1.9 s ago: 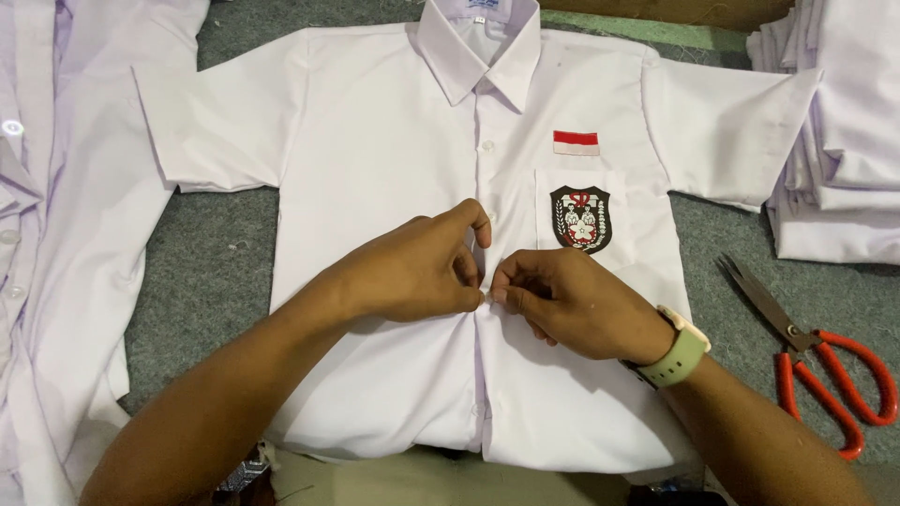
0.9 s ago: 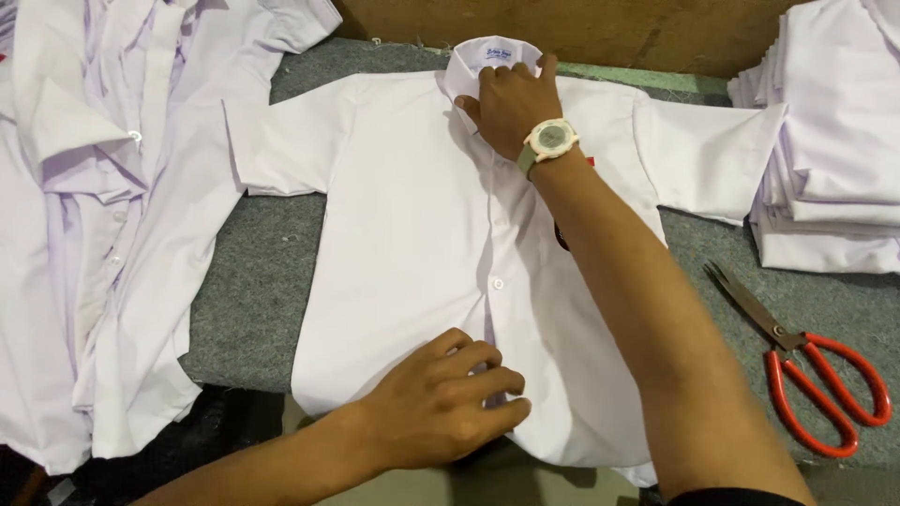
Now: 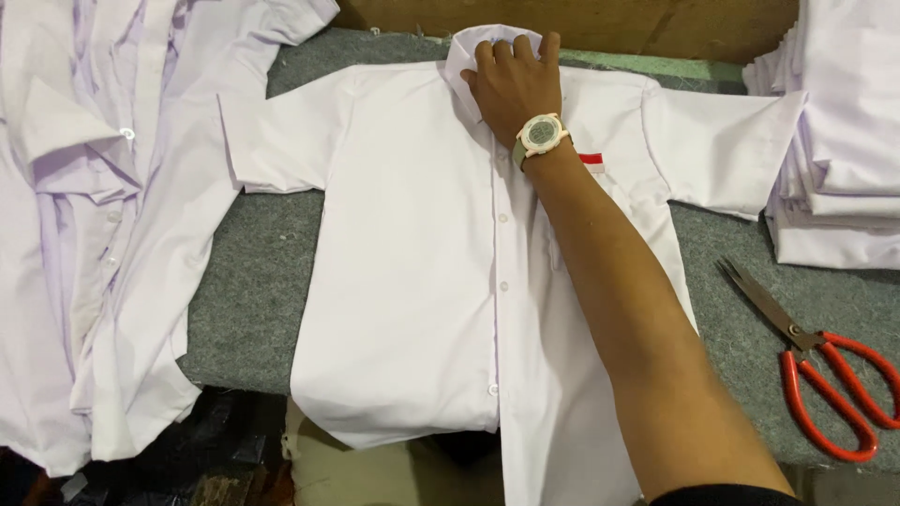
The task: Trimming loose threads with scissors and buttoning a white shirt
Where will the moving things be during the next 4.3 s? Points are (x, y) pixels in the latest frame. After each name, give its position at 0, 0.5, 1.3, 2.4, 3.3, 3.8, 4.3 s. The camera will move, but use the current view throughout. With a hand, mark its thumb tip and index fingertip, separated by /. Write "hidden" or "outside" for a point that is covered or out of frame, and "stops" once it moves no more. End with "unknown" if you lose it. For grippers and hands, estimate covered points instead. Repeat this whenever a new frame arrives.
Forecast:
left hand: outside (466, 343)/(479, 309) (418, 479)/outside (479, 393)/(480, 388) (495, 403)/(493, 386) stops
right hand: (465, 66)/(490, 57) (508, 345)/(545, 352) (512, 391)/(532, 391) (524, 391)/(527, 397) (522, 392)/(521, 402) (516, 388)/(513, 394) (517, 386)/(512, 393)

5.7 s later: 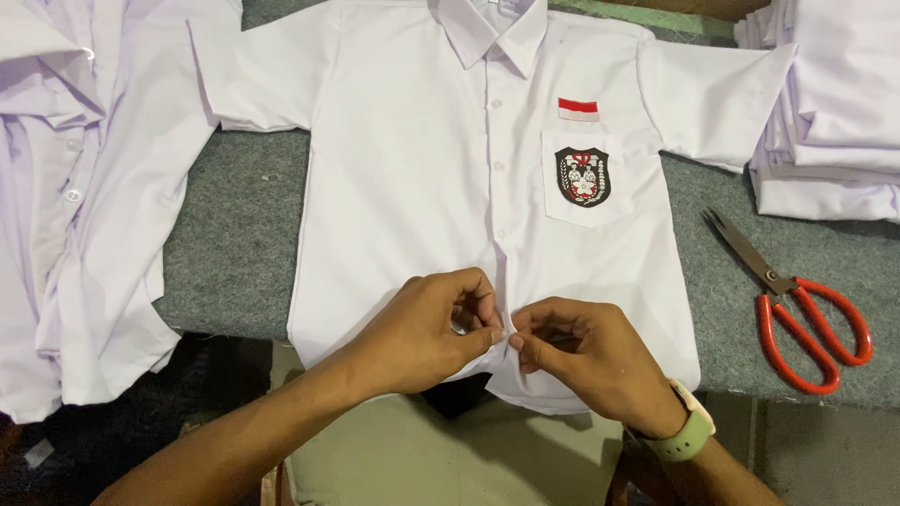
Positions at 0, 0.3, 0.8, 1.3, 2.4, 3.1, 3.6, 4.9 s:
left hand: (496, 332)/(486, 327) (495, 334)/(493, 328) (510, 332)/(509, 341) (504, 335)/(507, 336) (506, 333)/(512, 327) (490, 334)/(512, 327) (497, 343)/(492, 329) (494, 340)/(498, 327)
right hand: (511, 343)/(508, 335) (519, 338)/(509, 334) (520, 342)/(525, 320) (527, 354)/(520, 322) (519, 349)/(527, 327) (514, 341)/(520, 341) (529, 336)/(529, 334) (516, 339)/(519, 318)

